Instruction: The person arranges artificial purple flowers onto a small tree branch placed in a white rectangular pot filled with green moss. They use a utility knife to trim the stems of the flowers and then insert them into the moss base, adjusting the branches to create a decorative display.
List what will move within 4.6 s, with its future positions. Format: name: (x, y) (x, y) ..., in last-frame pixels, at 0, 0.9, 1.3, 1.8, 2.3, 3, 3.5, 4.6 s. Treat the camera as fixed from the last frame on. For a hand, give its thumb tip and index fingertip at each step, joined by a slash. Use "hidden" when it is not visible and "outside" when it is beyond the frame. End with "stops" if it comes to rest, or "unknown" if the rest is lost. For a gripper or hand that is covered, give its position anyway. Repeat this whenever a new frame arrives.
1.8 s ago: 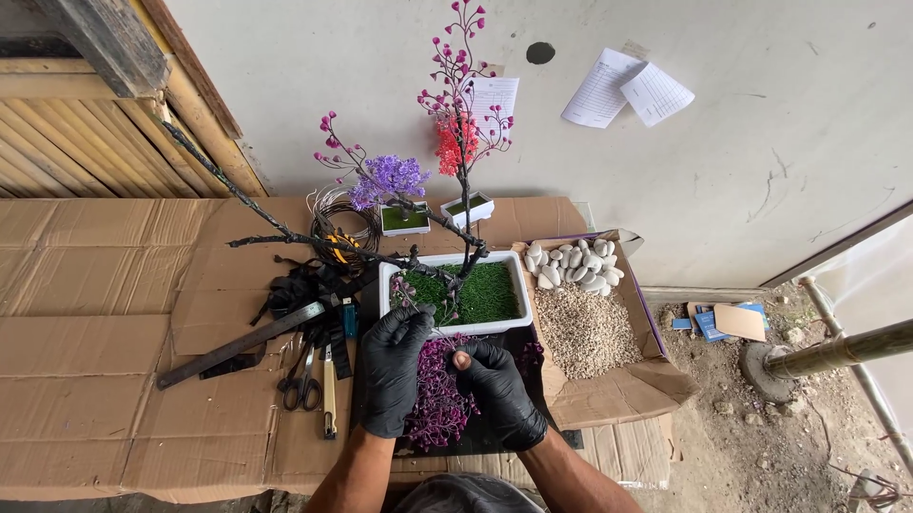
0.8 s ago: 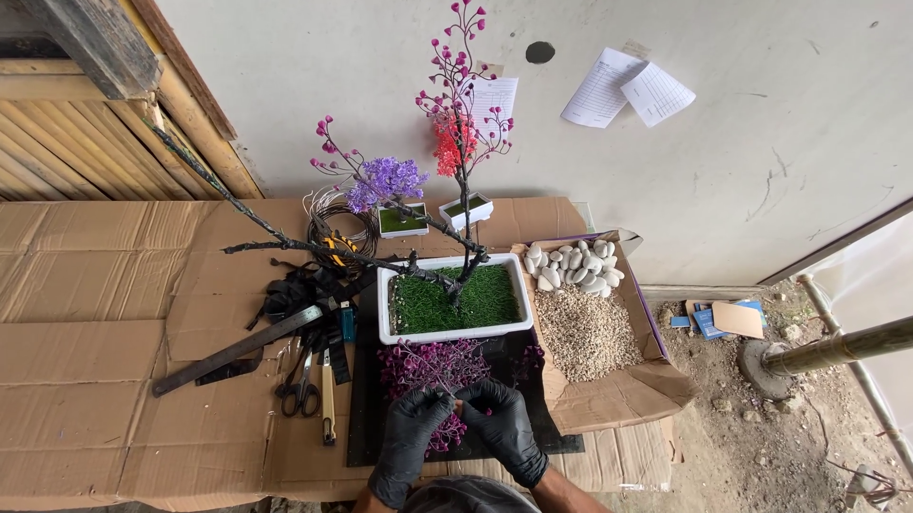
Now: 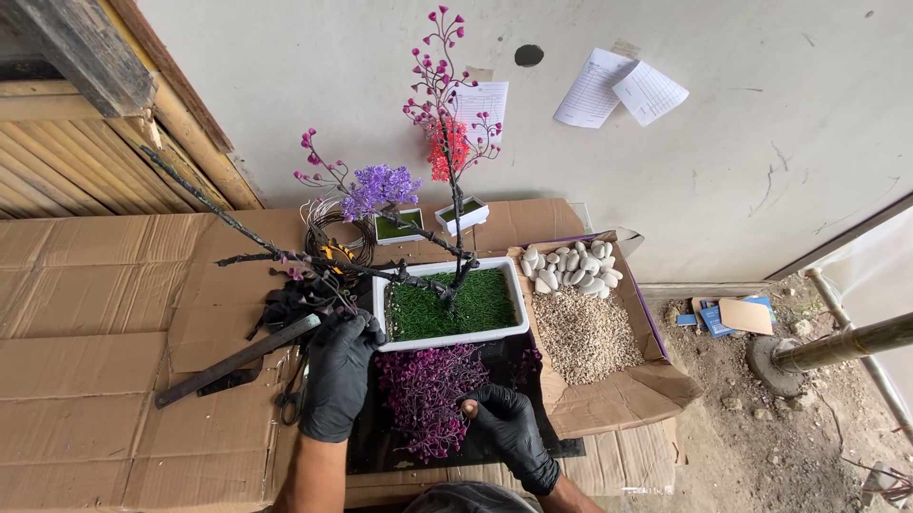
purple flower sprig: (317, 282) (323, 227) (348, 176) (376, 155) (379, 156) (381, 157) (387, 151) (393, 146)
left hand: (360, 319)/(363, 317) (358, 259)/(357, 251) (398, 196)/(400, 201) (431, 190)/(430, 182) (439, 188)/(435, 178) (442, 190)/(435, 176) (446, 187)/(440, 175) (439, 189)/(435, 183)
right hand: (464, 401)/(465, 414) (515, 331)/(509, 336) (478, 222)/(476, 221) (456, 192)/(454, 193) (449, 189)/(449, 195) (445, 184)/(446, 192) (444, 184)/(446, 193) (439, 186)/(448, 200)

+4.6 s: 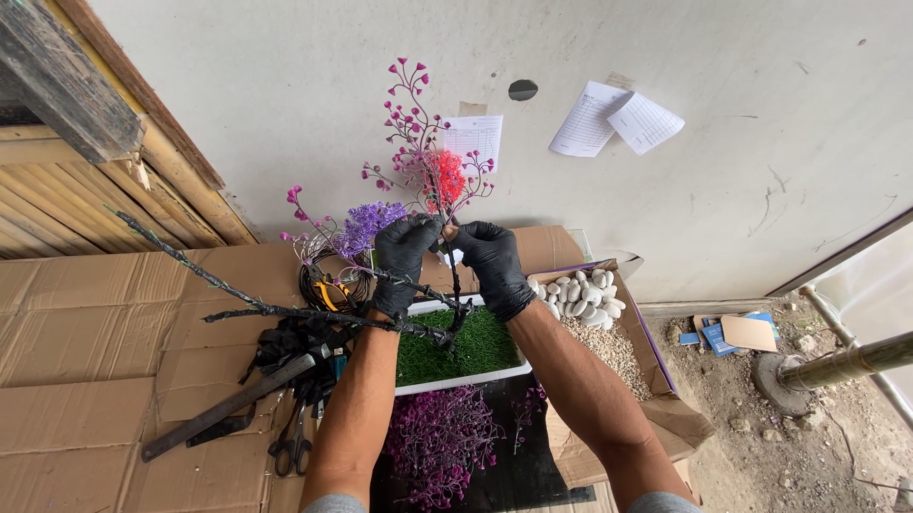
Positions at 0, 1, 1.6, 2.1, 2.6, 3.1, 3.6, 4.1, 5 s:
purple flower sprig: (391, 184) (385, 195) (390, 190) (385, 191) (380, 196) (379, 199) (380, 197) (381, 199) (389, 207)
left hand: (438, 225)/(434, 220) (432, 232)/(426, 219) (442, 229)/(430, 217) (448, 226)/(434, 214) (447, 224)/(435, 216) (445, 228)/(433, 218) (445, 227)/(435, 219) (447, 230)/(439, 221) (393, 325)/(386, 310)
right hand: (440, 227)/(448, 240) (441, 230)/(449, 239) (440, 231)/(449, 240) (441, 233)/(451, 240) (442, 234)/(452, 242) (441, 232)/(449, 239) (443, 231)/(449, 240) (443, 232)/(449, 240) (497, 321)/(500, 307)

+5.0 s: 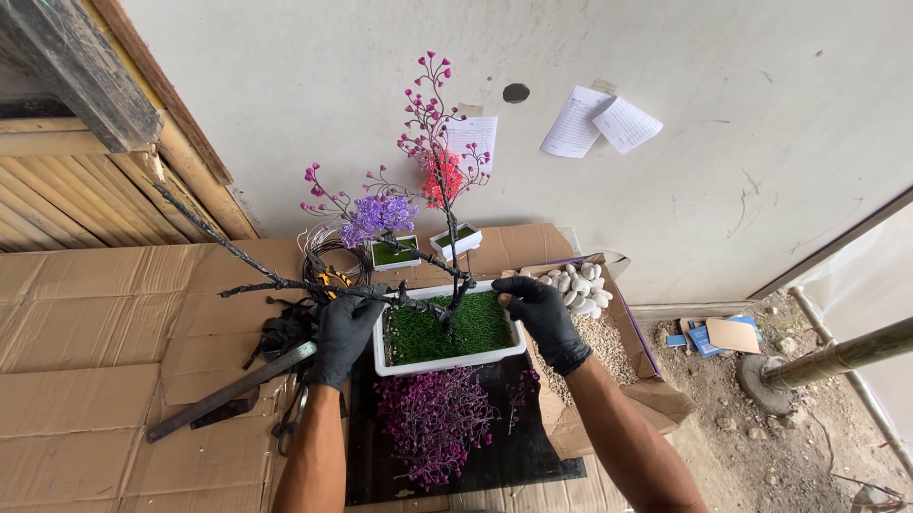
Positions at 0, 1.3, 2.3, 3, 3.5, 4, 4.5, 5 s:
left hand: (394, 302)/(387, 288) (463, 316)/(451, 307) (461, 318)/(450, 312) (450, 328)/(437, 319) (407, 375)/(401, 358) (397, 365)/(400, 349) (389, 350)/(373, 333) (388, 338)/(376, 331)
right hand: (493, 295)/(495, 282) (451, 323)/(448, 318) (454, 326)/(453, 323) (451, 333)/(454, 313) (466, 405)/(471, 383) (481, 422)/(473, 401) (496, 378)/(498, 366) (502, 335)/(504, 333)

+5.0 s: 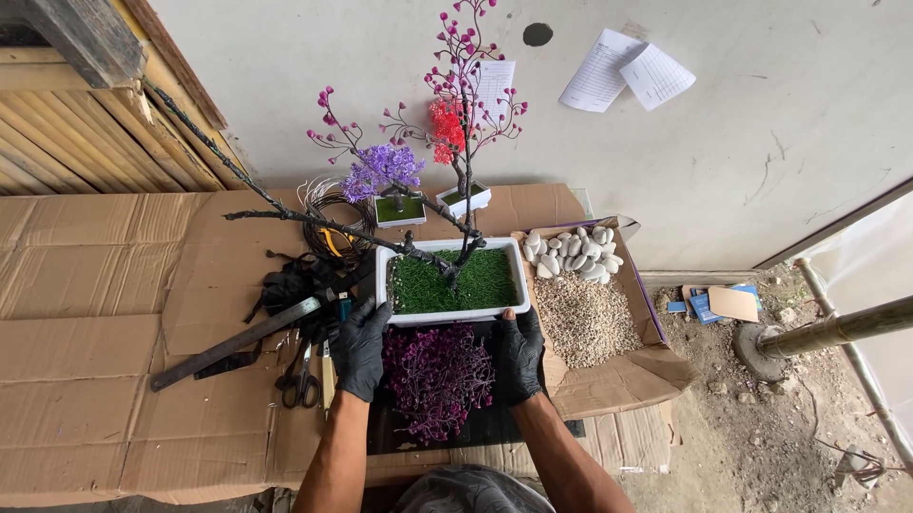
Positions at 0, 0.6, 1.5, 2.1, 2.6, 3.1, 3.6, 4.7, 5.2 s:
pile of purple flower sprigs: (438, 380) (438, 380) (463, 350) (469, 357) stops
cream utility knife: (327, 382) (327, 382) (327, 382) (326, 384) (321, 392) (397, 365) (440, 370) (426, 384) (424, 382)
left hand: (391, 303)/(378, 295) (389, 288)/(378, 283) (449, 378)/(435, 348) (344, 406)/(328, 408) (321, 424)/(326, 432) (400, 400)/(404, 383) (315, 351)/(309, 339) (292, 276)/(291, 268) (301, 256)/(310, 246)
right hand: (508, 304)/(509, 301) (510, 291)/(510, 289) (464, 381)/(474, 342) (440, 394)/(441, 371) (432, 392)/(428, 378) (396, 391)/(389, 393) (442, 388)/(431, 384) (432, 399)/(427, 410) (430, 396)/(426, 407)

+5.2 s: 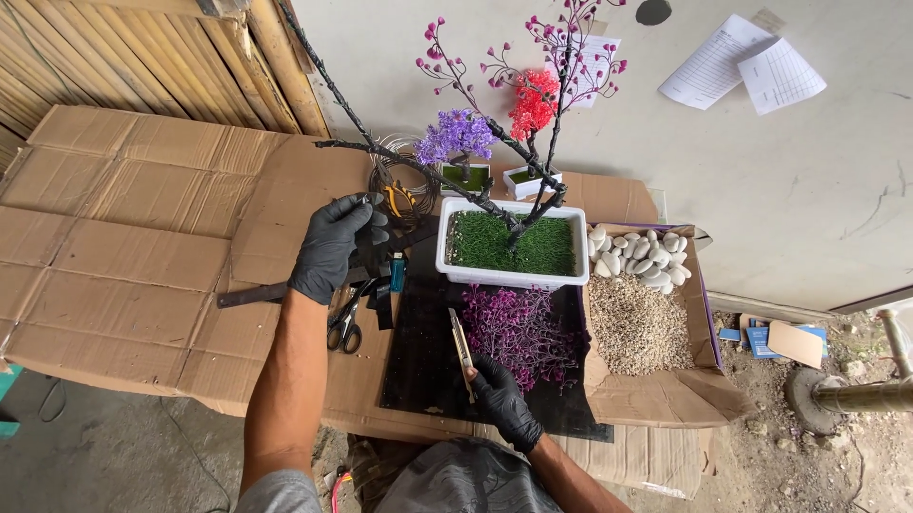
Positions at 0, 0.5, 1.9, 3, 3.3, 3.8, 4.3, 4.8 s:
cream utility knife: (462, 352) (454, 321) (511, 284) (478, 297) (474, 322) (472, 323) (461, 331) (455, 338)
black rubber strip: (374, 232) (388, 259) (427, 302) (424, 319) (408, 324) (404, 327) (395, 329) (404, 328)
left hand: (369, 206)/(379, 197) (390, 249)/(392, 229) (331, 284)/(327, 273) (420, 299)/(429, 296) (404, 303)/(417, 300) (398, 303)/(415, 302) (386, 296)/(406, 291) (386, 300)/(413, 312)
right hand: (466, 367)/(461, 376) (461, 342)/(453, 338) (484, 296)/(487, 302) (483, 313)/(474, 302) (487, 327)/(472, 323) (477, 329)/(466, 349) (467, 355)/(462, 370) (473, 362)/(468, 375)

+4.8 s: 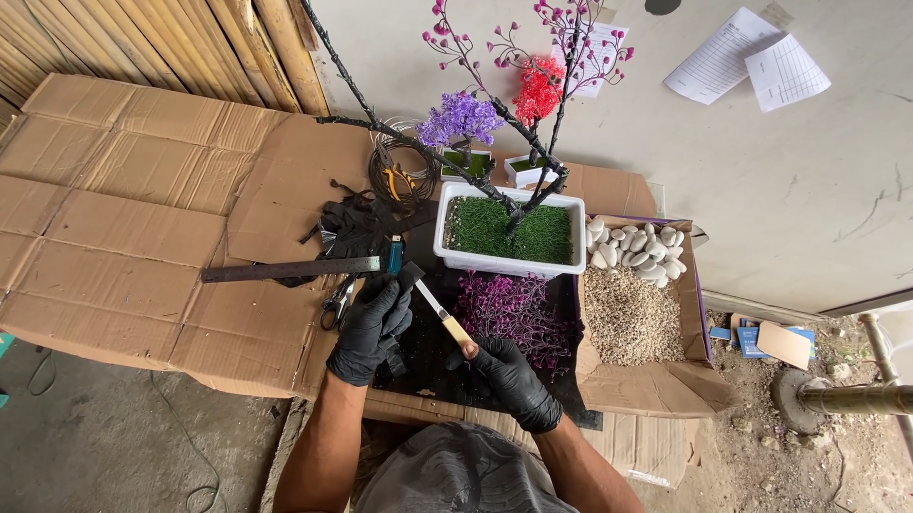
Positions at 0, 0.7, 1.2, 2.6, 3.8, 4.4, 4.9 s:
cream utility knife: (449, 322) (451, 312) (482, 303) (465, 301) (448, 312) (442, 324) (443, 326)
black rubber strip: (399, 311) (412, 322) (397, 322) (376, 284) hidden hidden hidden
left hand: (382, 282)/(408, 295) (417, 307)/(423, 324) (406, 304)/(408, 316) (353, 273)/(356, 268) (388, 199)/(381, 200) (421, 239)/(425, 242) (404, 221)/(408, 220)
right hand: (467, 347)/(462, 360) (458, 342)/(461, 334) (481, 330)/(484, 324) (437, 315)/(449, 305) (436, 333)/(439, 328) (437, 346)/(436, 338) (440, 347)/(438, 341)

